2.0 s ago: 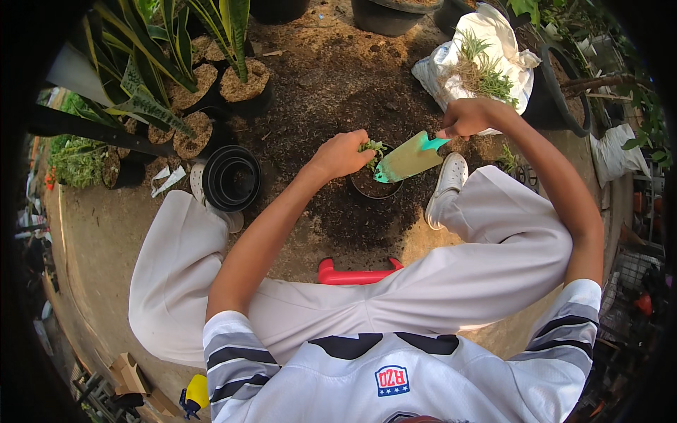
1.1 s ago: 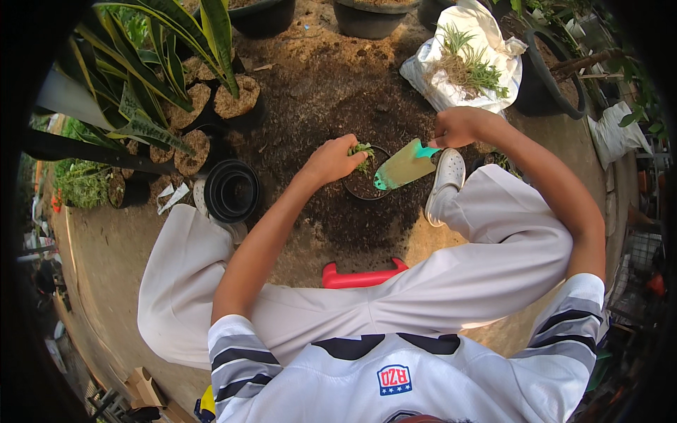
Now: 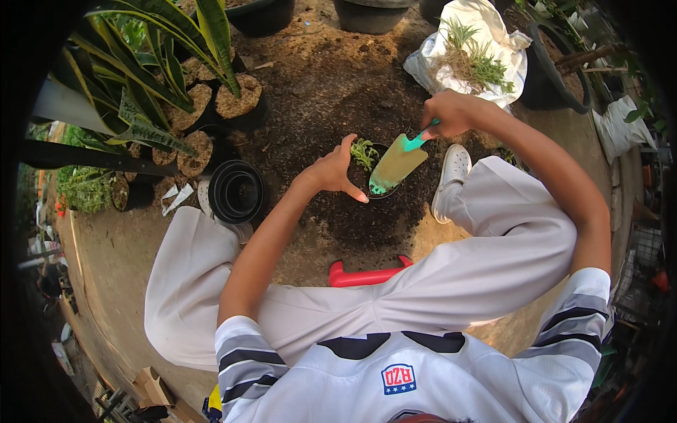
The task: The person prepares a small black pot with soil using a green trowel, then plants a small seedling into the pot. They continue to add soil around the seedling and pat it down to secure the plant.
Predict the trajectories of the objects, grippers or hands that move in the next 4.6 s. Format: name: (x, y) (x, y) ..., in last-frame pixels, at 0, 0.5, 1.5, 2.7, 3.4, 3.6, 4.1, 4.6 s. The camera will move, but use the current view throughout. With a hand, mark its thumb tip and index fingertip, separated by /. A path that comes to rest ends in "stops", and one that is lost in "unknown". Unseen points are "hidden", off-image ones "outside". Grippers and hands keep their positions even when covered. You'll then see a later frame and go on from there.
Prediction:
green garden trowel: (402, 159) (399, 163) (397, 169) (417, 112) (382, 130) (392, 128) (422, 127) (399, 131)
small green seedling: (364, 153) (364, 153) (364, 153) (374, 156) (380, 171) (380, 175) stops
left hand: (365, 203)/(352, 136) (362, 206)/(356, 142) (364, 202)/(346, 166) (364, 173)/(364, 157) (366, 188)/(373, 173) (366, 189)/(375, 176) (376, 197)/(388, 186) (377, 200)/(390, 188)
right hand: (427, 140)/(427, 132) (421, 143)/(429, 134) (429, 161)/(434, 158) (435, 112)/(449, 121) (393, 131)/(399, 143) (406, 128)/(413, 142) (443, 126)/(452, 140) (435, 131)/(440, 124)

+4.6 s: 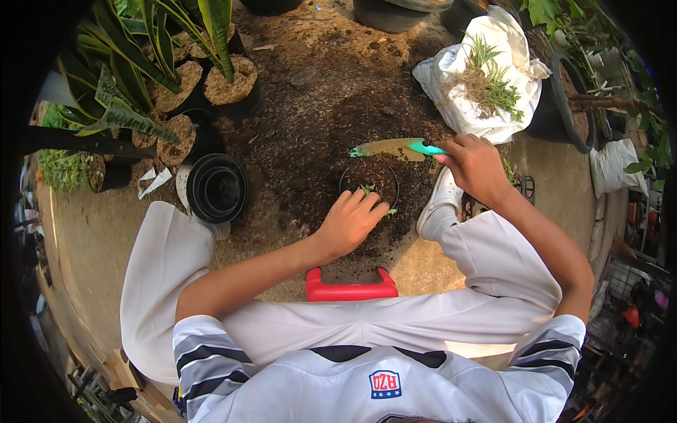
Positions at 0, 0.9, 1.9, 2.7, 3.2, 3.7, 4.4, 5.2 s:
green garden trowel: (402, 149) (396, 179) (399, 175) (404, 188) (395, 196) (399, 185) (412, 184) (420, 201)
small green seedling: (372, 197) (384, 212) (379, 200) (375, 197) hidden hidden (381, 202) (365, 164)
right hand: (441, 157)/(447, 149) (434, 187)/(434, 181) (438, 183)/(439, 175) (436, 207)/(444, 205) (420, 222)/(426, 225) (432, 205)/(435, 205) (440, 207)/(444, 211) (449, 226)/(451, 216)

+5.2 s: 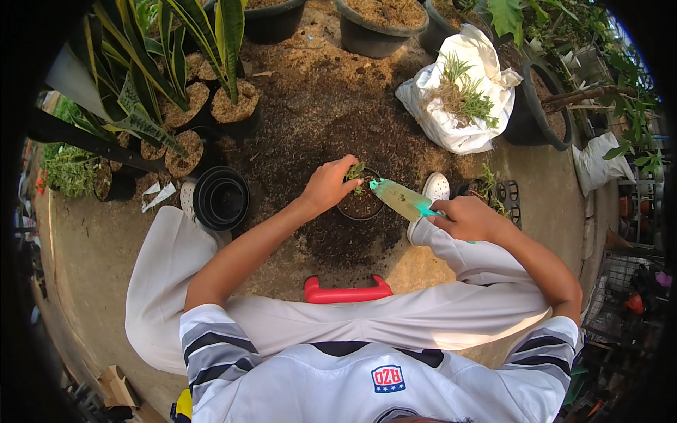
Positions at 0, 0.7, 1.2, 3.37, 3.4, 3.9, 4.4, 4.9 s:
green garden trowel: (405, 201) (396, 198) (426, 168) (396, 218) (395, 217) (385, 207) (385, 206) (399, 196)
left hand: (360, 181)/(352, 167) (359, 177)/(353, 167) (356, 179)/(351, 167) (366, 184)/(373, 164) (366, 184)/(372, 165) (365, 184)/(370, 167) stops
right hand: (433, 219)/(435, 212) (423, 218)/(426, 214) (449, 186)/(455, 192) (431, 215)/(428, 215) (430, 214)/(427, 213) (418, 215)/(415, 203) (417, 214)/(415, 205) (431, 195)/(425, 185)

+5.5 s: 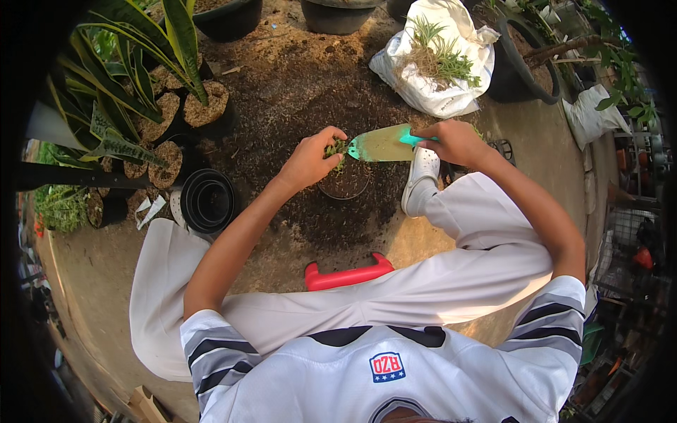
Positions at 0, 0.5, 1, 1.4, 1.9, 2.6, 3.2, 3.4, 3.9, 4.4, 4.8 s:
green garden trowel: (387, 144) (378, 174) (364, 187) (364, 185) (379, 189) (352, 191) (414, 123) (317, 95) (177, 128) (337, 79) (340, 124)
small green seedling: (335, 149) (335, 149) (335, 150) (339, 150) (339, 152) (341, 152) (330, 158) (334, 159) (343, 162) (334, 164) (340, 167)
left hand: (340, 157)/(341, 140) (339, 157)/(341, 138) (340, 159)/(342, 141) (341, 157)/(346, 138) (345, 158)/(346, 141) (345, 158)/(346, 142) (337, 158)/(337, 146) (340, 150)/(337, 138) (349, 172)/(349, 150) (333, 191)/(339, 171) (332, 189)/(338, 175)
right hand: (421, 147)/(417, 138) (406, 193)/(413, 184) (372, 218)/(385, 213) (373, 212)/(380, 214) (392, 204)/(396, 223) (344, 211)/(346, 225) (436, 166)/(436, 165) (343, 150)/(344, 145) (237, 227)/(234, 210) (363, 91)/(371, 87) (354, 130)/(357, 123)

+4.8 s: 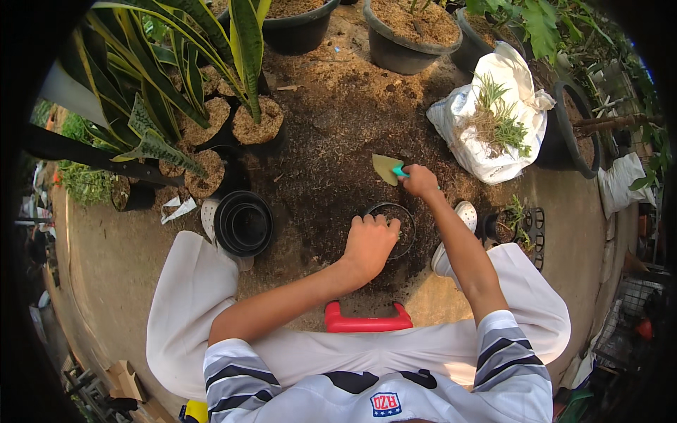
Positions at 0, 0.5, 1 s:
green garden trowel: (389, 169) (428, 169) (435, 183)
left hand: (374, 243)/(384, 230) (397, 256)/(401, 249) (401, 258)/(402, 253)
right hand: (402, 178)/(406, 171) (440, 177)/(441, 176) (455, 193)/(455, 181)

